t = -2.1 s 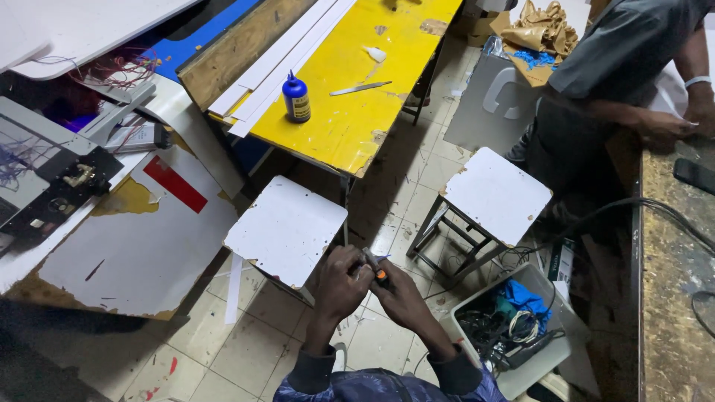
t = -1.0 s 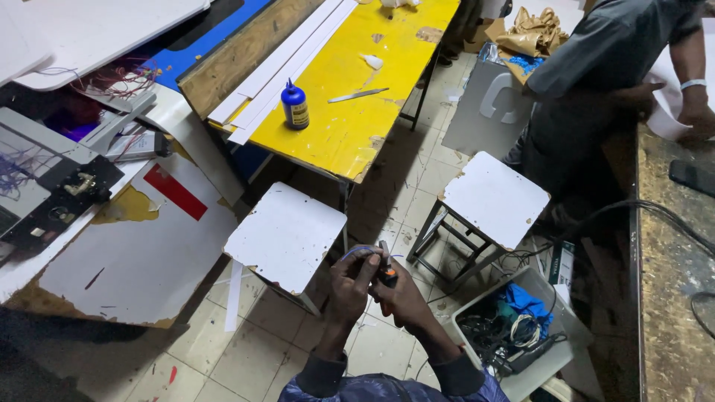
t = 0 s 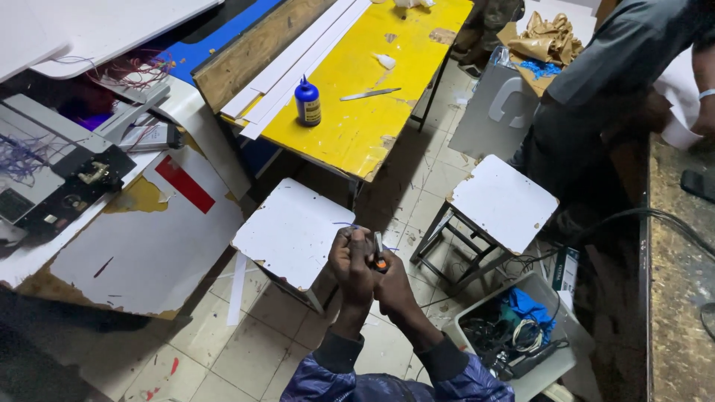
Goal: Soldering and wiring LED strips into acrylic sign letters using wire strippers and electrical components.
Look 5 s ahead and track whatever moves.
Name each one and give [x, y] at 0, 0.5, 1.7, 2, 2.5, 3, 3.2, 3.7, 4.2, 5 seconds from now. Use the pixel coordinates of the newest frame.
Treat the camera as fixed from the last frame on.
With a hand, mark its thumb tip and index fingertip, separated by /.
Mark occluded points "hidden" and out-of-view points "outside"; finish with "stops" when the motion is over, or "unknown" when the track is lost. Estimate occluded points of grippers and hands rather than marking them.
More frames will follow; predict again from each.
orange and black pliers: [380, 259] [369, 257] [380, 263] [373, 268] [364, 265] [373, 279] [367, 279] [366, 270] [410, 290] [519, 389]
short blue wire: [355, 228] [342, 224] [370, 233] [366, 228] [341, 230] [300, 226] [316, 233] [333, 231] [385, 267] [491, 358]
left hand: [357, 231]/[370, 234] [343, 231]/[353, 236] [374, 242]/[382, 253] [366, 235]/[374, 246] [339, 236]/[353, 246] [290, 227]/[307, 229] [300, 230]/[315, 232] [328, 233]/[341, 240] [378, 263]/[385, 271] [483, 352]/[474, 358]
right hand: [358, 268]/[366, 264] [351, 266]/[359, 263] [360, 286]/[365, 277] [350, 279]/[355, 272] [342, 272]/[349, 264] [368, 261]/[381, 253] [354, 274]/[360, 249] [356, 278]/[374, 249] [399, 279]/[400, 274] [512, 363]/[529, 366]

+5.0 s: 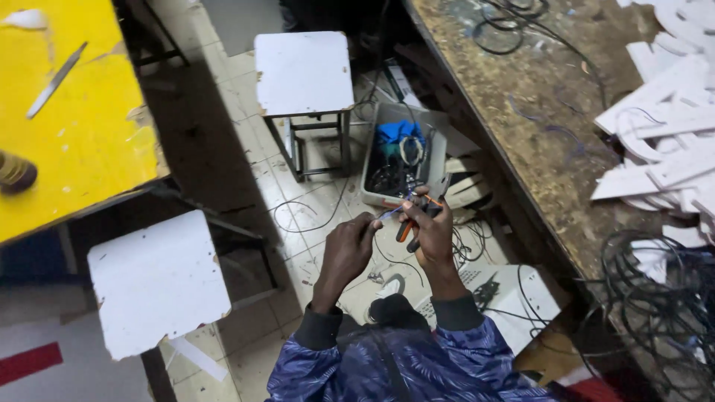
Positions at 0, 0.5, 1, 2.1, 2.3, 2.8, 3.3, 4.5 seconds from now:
orange and black pliers: [422, 212] [527, 209] [562, 209] [578, 161] [578, 155] [586, 171] [621, 173] [604, 183]
short blue wire: [391, 212] [485, 194] [572, 179] [572, 75] [540, 92] stops
short reddish-brown wire: hidden hidden hidden hidden hidden [613, 106] [595, 132] [594, 148]
left hand: [379, 221]/[379, 228] [438, 179]/[439, 186] [562, 180]/[558, 188] [564, 110]/[554, 110] [562, 118]/[552, 116] [601, 101]/[586, 103] [574, 116]/[579, 109] [613, 126]/[612, 130]
right hand: [405, 201]/[416, 190] [512, 193]/[520, 186] [544, 194]/[551, 189] [567, 149]/[572, 151] [569, 144]/[575, 150] [576, 156]/[572, 158] [605, 156]/[609, 161] [619, 163]/[606, 158]

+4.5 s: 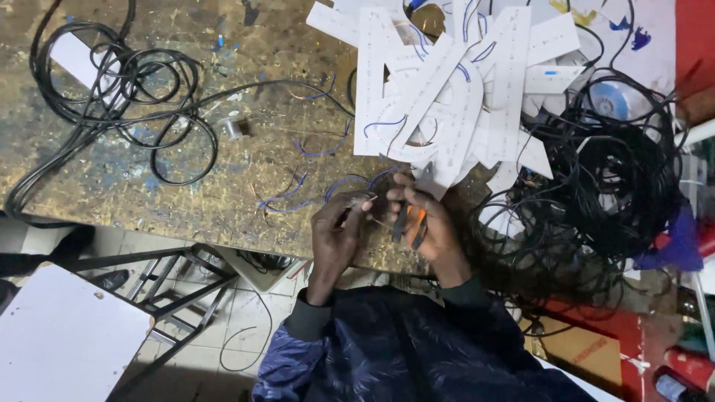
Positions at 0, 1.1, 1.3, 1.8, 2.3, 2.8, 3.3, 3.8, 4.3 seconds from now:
orange and black pliers: [413, 214] [441, 191] [439, 193] [419, 200] [414, 205] [418, 198] [428, 197] [416, 202] [408, 204]
short reddish-brown wire: [375, 210] [425, 196] [424, 200] [406, 206] [399, 193] [413, 175] [357, 137] [400, 172] [390, 192]
left hand: [368, 200]/[371, 205] [439, 200]/[438, 201] [442, 203]/[443, 208] [418, 205]/[420, 212] [406, 198]/[401, 210] [421, 183]/[417, 196] [350, 143]/[354, 156] [385, 179]/[390, 182] [383, 195]/[383, 199]
right hand: [406, 192]/[393, 177] [428, 204]/[420, 179] [422, 212]/[419, 176] [394, 204]/[407, 182] [402, 197]/[408, 192] [387, 209]/[395, 197] [427, 181]/[441, 174] [395, 214]/[394, 184] [389, 216]/[383, 190]

